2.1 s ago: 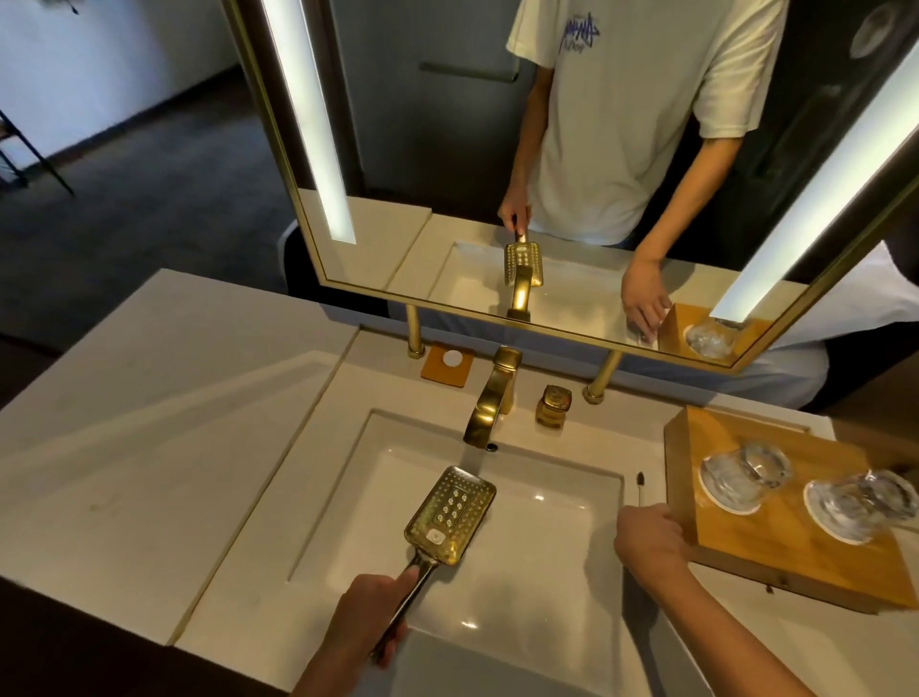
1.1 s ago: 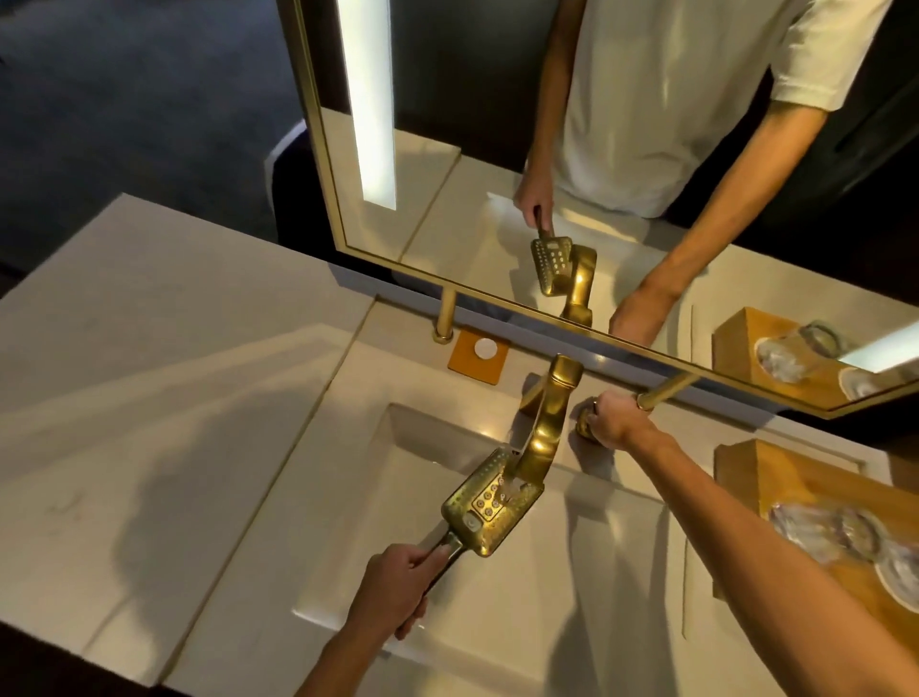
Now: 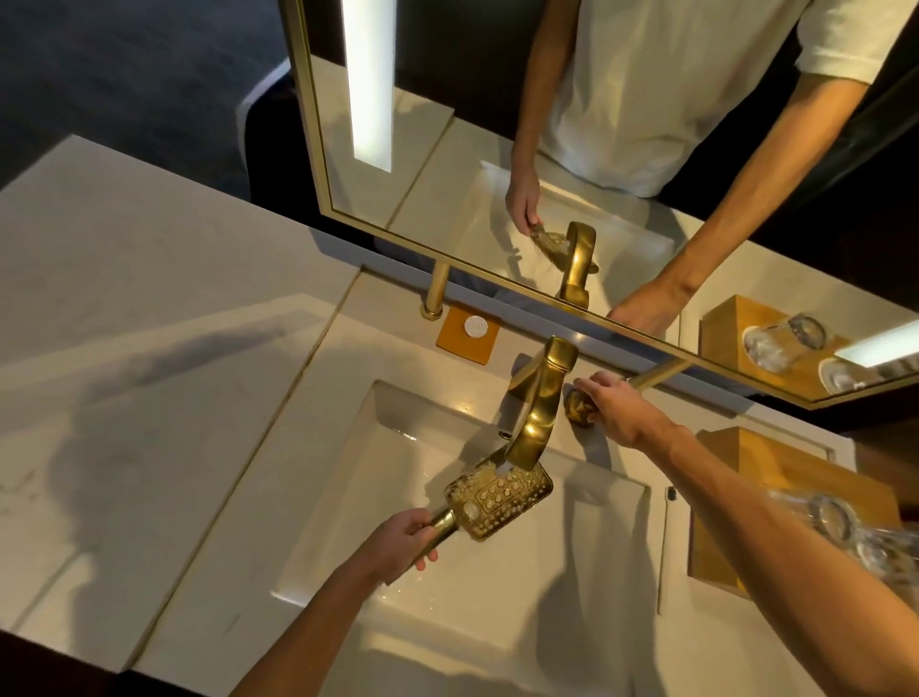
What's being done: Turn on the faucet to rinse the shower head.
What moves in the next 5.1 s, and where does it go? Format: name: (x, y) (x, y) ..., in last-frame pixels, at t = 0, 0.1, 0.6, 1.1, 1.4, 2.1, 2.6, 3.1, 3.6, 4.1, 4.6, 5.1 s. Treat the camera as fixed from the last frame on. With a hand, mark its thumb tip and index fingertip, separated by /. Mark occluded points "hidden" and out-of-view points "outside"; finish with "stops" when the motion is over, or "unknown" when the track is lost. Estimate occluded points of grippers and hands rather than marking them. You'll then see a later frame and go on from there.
gold handheld shower head: (488, 503) (490, 499) (478, 494) (466, 500) (451, 501) (471, 502) (481, 500) (459, 489) (468, 493) (460, 486) (467, 493) (478, 490)
left hand: (427, 532)/(439, 538) (427, 528)/(442, 535) (425, 514)/(429, 529) (423, 519)/(414, 542) (414, 509)/(386, 538) (425, 517)/(414, 545) (429, 516)/(428, 539) (413, 497)/(396, 517) (423, 518)/(413, 549) (420, 498)/(399, 528) (430, 518)/(414, 548) (435, 508)/(423, 538)

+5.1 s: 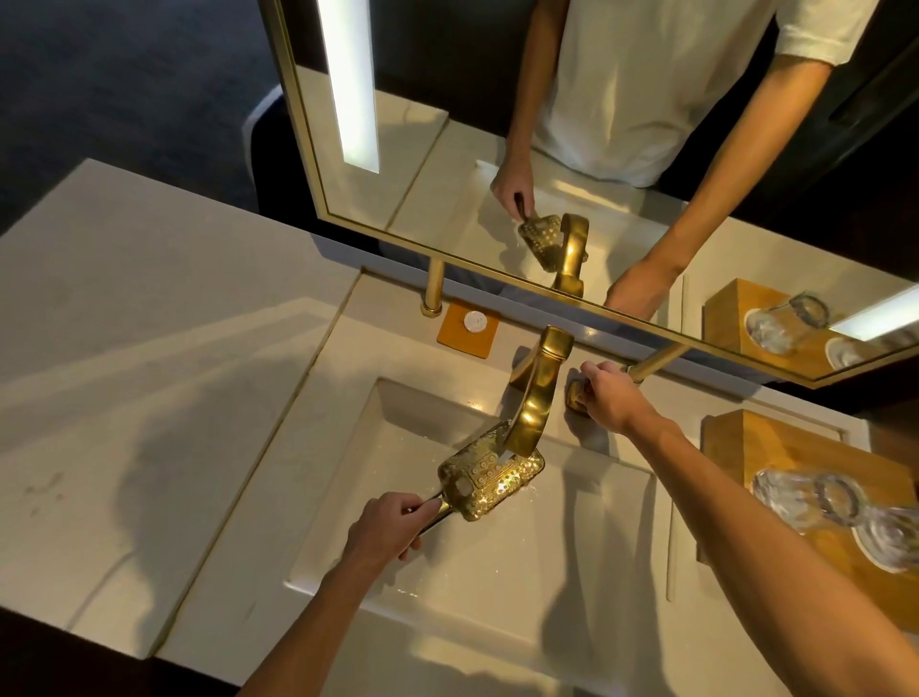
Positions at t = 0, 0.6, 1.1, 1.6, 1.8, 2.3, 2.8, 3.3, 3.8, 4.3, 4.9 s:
gold handheld shower head: (481, 480) (501, 478) (482, 480) (471, 479) (474, 478) (479, 472) (485, 480) (484, 482) (482, 481) (479, 479) (475, 478)
left hand: (439, 498)/(428, 528) (457, 491)/(448, 516) (439, 494)/(425, 524) (426, 497)/(417, 525) (432, 497)/(421, 523) (446, 487)/(424, 522) (452, 490)/(423, 527) (453, 489)/(422, 527) (449, 490)/(416, 530) (445, 489)/(417, 527) (440, 492)/(414, 531)

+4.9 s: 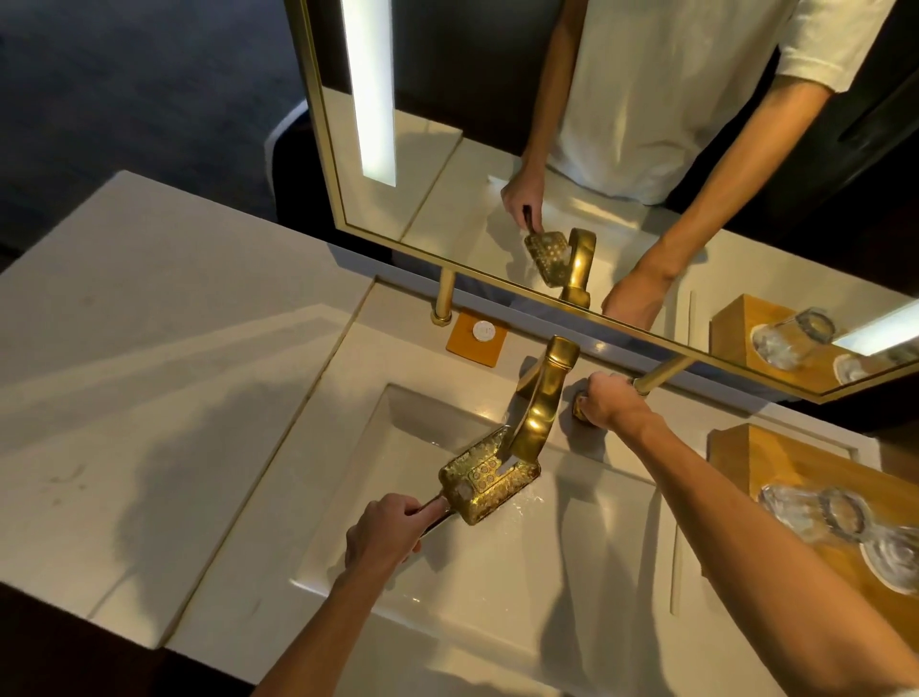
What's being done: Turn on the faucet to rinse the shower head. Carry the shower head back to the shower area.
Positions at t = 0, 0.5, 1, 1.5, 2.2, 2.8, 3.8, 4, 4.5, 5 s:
gold handheld shower head: (480, 483) (479, 484) (472, 487) (439, 488) (449, 532) outside hidden hidden hidden hidden
left hand: (446, 495)/(419, 534) (448, 502)/(422, 542) (434, 515)/(425, 550) (396, 524)/(391, 567) (395, 557)/(381, 597) outside unknown
right hand: (583, 398)/(583, 395) (592, 384)/(599, 404) (591, 396)/(603, 414) (592, 462)/(591, 466) (572, 676)/(559, 692) outside unknown

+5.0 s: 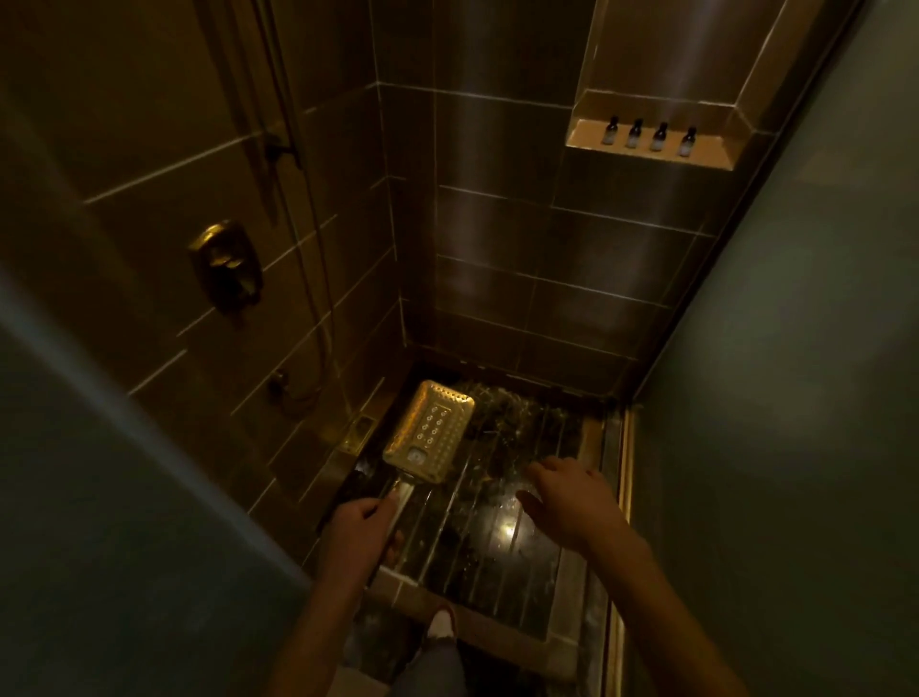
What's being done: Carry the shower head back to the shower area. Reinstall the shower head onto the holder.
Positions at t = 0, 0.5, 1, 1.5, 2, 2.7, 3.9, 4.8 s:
gold handheld shower head: (424, 446) (418, 288) (375, 183) (266, 82) outside outside outside outside
flexible metal shower hose: (322, 266) (322, 266) (322, 266) (322, 266) (322, 266) (315, 40) (348, 134) (354, 143)
left hand: (392, 497)/(400, 527) (400, 316)/(407, 333) (376, 218)/(382, 222) (297, 128)/(292, 115) (237, 25)/(237, 7) outside (281, 46)/(277, 28) (303, 45)/(289, 36)
right hand: (519, 497)/(522, 474) (490, 324)/(490, 304) (432, 205)/(430, 204) (338, 96)/(332, 97) outside outside (316, 102)/(310, 102) (323, 107)/(324, 117)

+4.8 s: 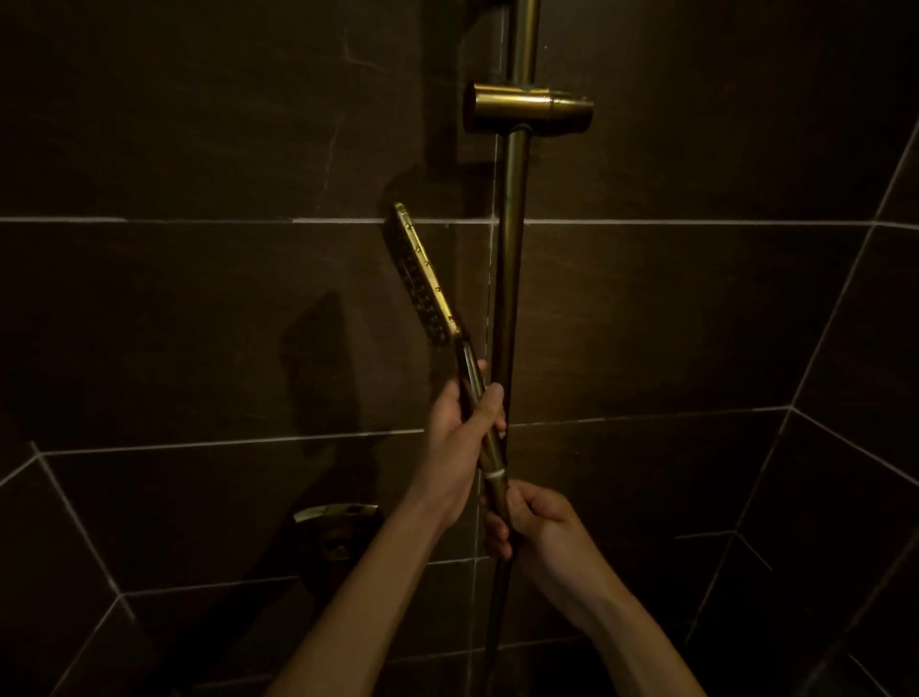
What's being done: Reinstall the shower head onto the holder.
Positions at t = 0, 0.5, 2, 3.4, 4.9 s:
gold handheld shower head: (438, 306) (428, 325) (438, 312) (422, 323) (413, 323)
flexible metal shower hose: (500, 596) (508, 600) (491, 606) (476, 608) (485, 603)
left hand: (501, 394)/(499, 368) (476, 405)/(490, 382) (459, 397)/(478, 382) (473, 408)/(467, 395) (474, 390)/(478, 383)
right hand: (501, 489)/(480, 512) (505, 493)/(481, 512) (488, 491)/(461, 515) (474, 493)/(448, 512) (480, 482)/(461, 508)

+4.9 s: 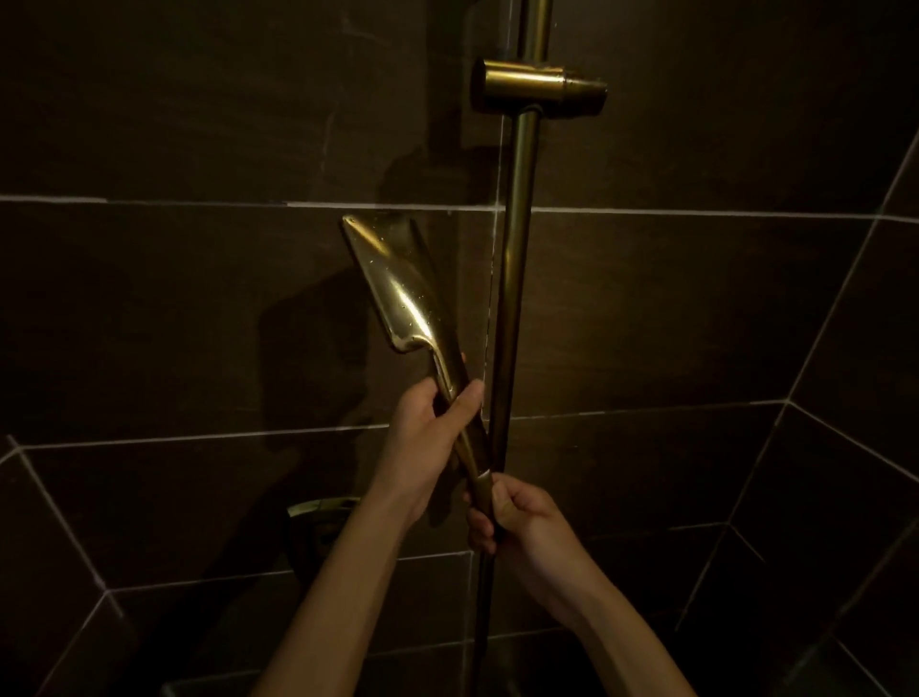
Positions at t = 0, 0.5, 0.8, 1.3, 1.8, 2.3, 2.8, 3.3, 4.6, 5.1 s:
gold handheld shower head: (416, 313) (468, 305) (493, 313) (428, 300) (468, 308) (480, 315) (446, 312) (428, 358) (565, 547) (584, 578)
flexible metal shower hose: (484, 596) (478, 600) (474, 602) (479, 605) (475, 609) (478, 607) (474, 612) (477, 634) outside outside
left hand: (481, 384)/(484, 376) (497, 395)/(486, 389) (497, 405)/(498, 384) (458, 381)/(485, 376) (460, 403)/(477, 383) (480, 409)/(476, 399) (452, 421)/(463, 395) (447, 454)/(466, 437) (376, 575)/(376, 566) (350, 610)/(352, 588)
right hand: (485, 478)/(466, 504) (479, 487)/(453, 508) (475, 497)/(448, 509) (485, 485)/(461, 506) (478, 493)/(454, 512) (472, 503)/(457, 502) (473, 506)/(448, 514) (481, 527)/(464, 548) (575, 571)/(550, 581) (589, 604)/(570, 615)

